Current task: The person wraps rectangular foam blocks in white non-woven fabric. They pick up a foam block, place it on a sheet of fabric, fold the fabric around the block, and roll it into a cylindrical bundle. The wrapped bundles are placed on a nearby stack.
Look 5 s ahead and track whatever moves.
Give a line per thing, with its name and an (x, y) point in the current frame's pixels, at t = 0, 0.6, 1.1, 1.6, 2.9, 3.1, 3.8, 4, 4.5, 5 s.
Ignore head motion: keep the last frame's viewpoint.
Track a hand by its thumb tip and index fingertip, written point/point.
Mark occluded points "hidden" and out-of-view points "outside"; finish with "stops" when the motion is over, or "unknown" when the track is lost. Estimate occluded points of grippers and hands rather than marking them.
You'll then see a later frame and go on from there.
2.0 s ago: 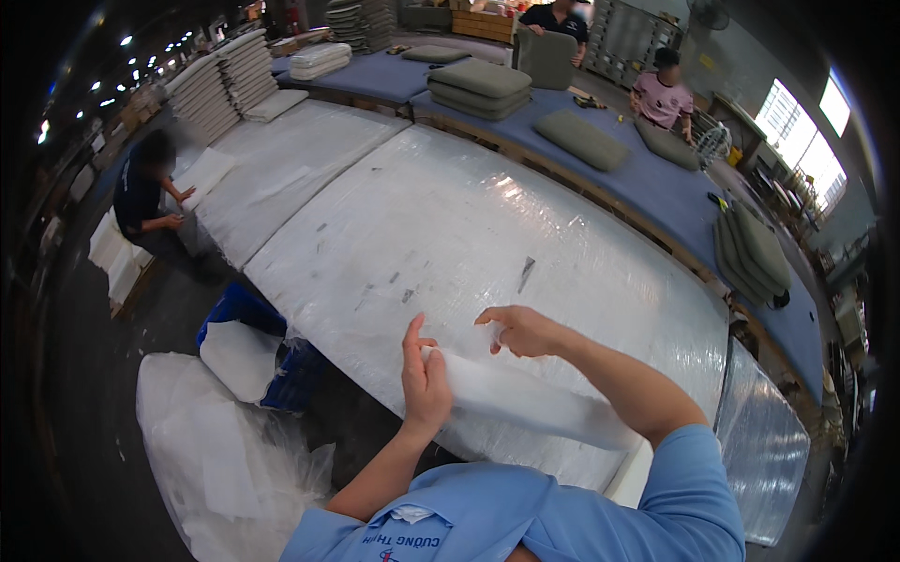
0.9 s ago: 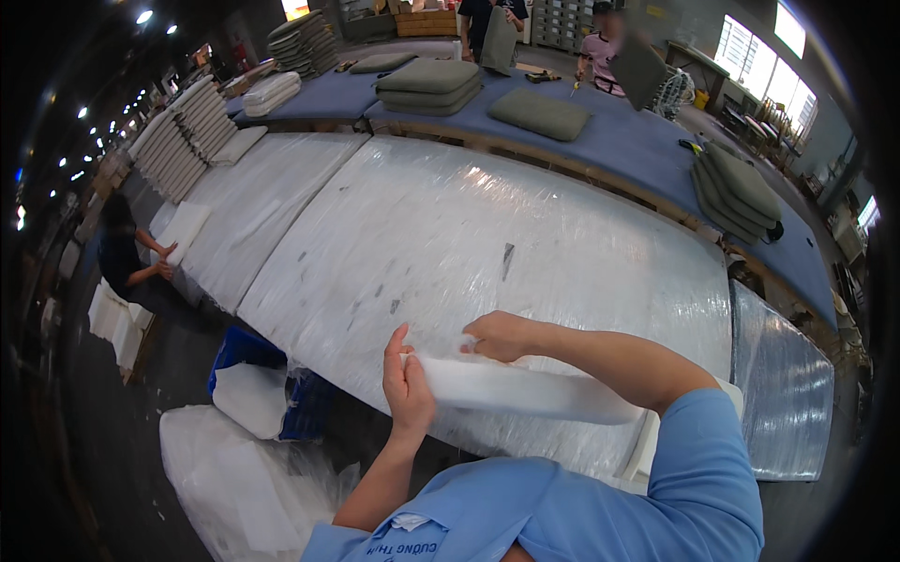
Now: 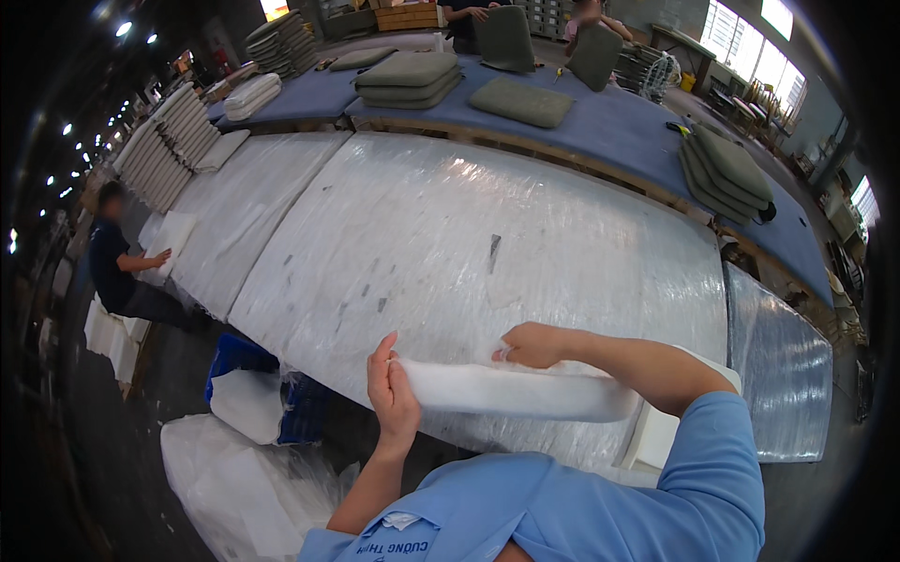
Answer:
foam cushion wrapped in white batting: (512, 392) (516, 386) (506, 382) (525, 382) (540, 414) (529, 415) (501, 427) (492, 432) (509, 439) (509, 420)
small tuft of white fiber: (501, 353) (517, 326) (528, 353) (616, 350) (583, 373) (562, 397) (537, 396) (529, 396) (547, 350) (498, 347)
left hand: (393, 365)/(394, 338) (404, 368)/(404, 337) (514, 387)/(507, 355) (515, 391)/(513, 352) (588, 447)/(598, 415) (587, 449)/(599, 418) (586, 466)/(605, 437) (596, 459)/(612, 431) (398, 412)/(382, 399) (387, 375)/(394, 369)
right hand: (496, 358)/(503, 354) (531, 333)/(509, 334) (532, 364)/(525, 370) (609, 358)/(595, 355) (579, 384)/(566, 384) (561, 408)/(552, 404) (551, 413)/(549, 406) (529, 402)/(524, 402) (533, 363)/(532, 363) (493, 353)/(499, 350)

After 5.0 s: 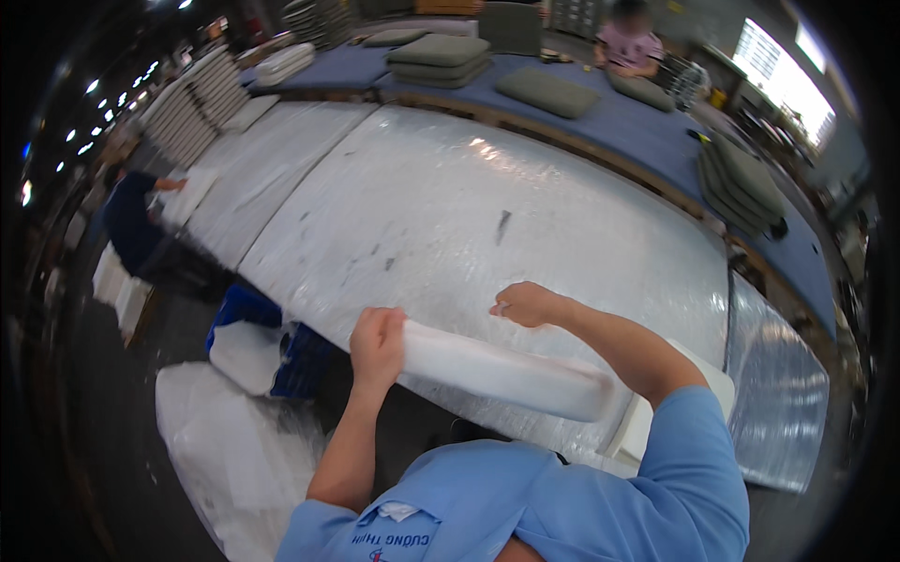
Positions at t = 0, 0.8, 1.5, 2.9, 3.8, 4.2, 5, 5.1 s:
foam cushion wrapped in white batting: (501, 374) (458, 363) (543, 387) (515, 437) (523, 421) (526, 412) (558, 395) (557, 390)
small tuft of white fiber: (499, 308) hidden hidden (521, 392) (592, 415) (617, 422) (633, 510) (625, 532)
left hand: (388, 311)/(396, 309) (406, 338)/(402, 324) (477, 353)/(471, 353) (510, 413)/(508, 375) (545, 411)/(550, 390) (556, 384)/(560, 367) (587, 395)/(596, 375) (590, 389)/(602, 364)
right hand: (494, 311)/(501, 311) (571, 392)/(574, 368) (594, 404)/(607, 381) (526, 387)/(519, 388) (593, 428)/(588, 428) (620, 419)/(613, 418) (647, 498)/(636, 502) (639, 522)/(629, 523)

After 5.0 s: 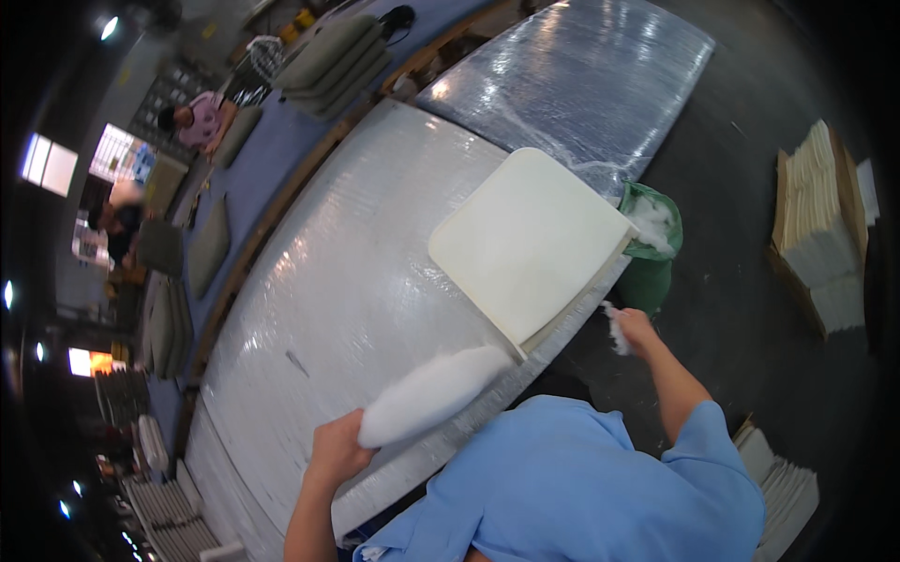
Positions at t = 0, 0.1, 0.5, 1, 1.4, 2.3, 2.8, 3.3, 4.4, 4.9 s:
foam cushion wrapped in white batting: (433, 396) (423, 401) (412, 412) (404, 389) stops
small tuft of white fiber: (617, 330) (643, 341) (641, 406) (593, 386) (585, 360) hidden hidden hidden hidden hidden
left hand: (382, 441)/(372, 420) (368, 448)/(357, 419) (358, 423)/(354, 399) (536, 436)/(544, 382) (581, 362)/(581, 355) (510, 424)/(482, 428) (583, 457)/(572, 467) (575, 507)/(570, 506) (454, 558)/(457, 553) outside
right hand: (611, 309)/(610, 323) (640, 321)/(635, 332) (644, 384)/(636, 391) (617, 363)/(591, 367) (602, 363)/(585, 365) (615, 240)/(616, 244) (628, 218)/(622, 214) (550, 273)/(540, 261) (428, 338)/(429, 324) (418, 460)/(417, 441)

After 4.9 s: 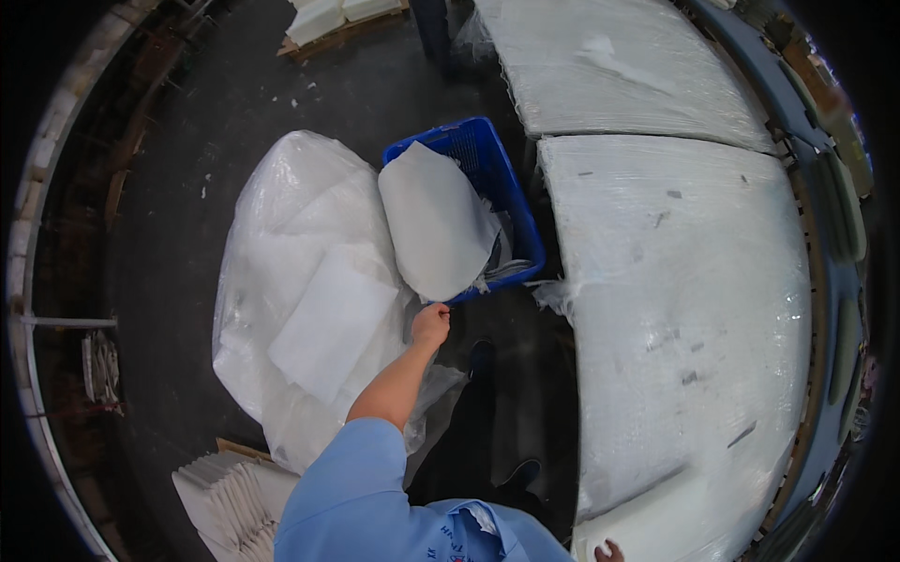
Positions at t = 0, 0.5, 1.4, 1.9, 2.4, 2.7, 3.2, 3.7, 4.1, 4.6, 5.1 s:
white non-woven fabric cover: (433, 222) (433, 216) (491, 375) (538, 551) outside outside outside outside outside outside outside
left hand: (447, 311)/(447, 308) (445, 289)/(447, 287) (488, 477)/(498, 456) (452, 521)/(458, 515) outside outside outside outside outside outside outside
right hand: (597, 545)/(608, 539) (580, 544)/(583, 541) (517, 440)/(518, 416) outside outside outside outside outside outside outside outside

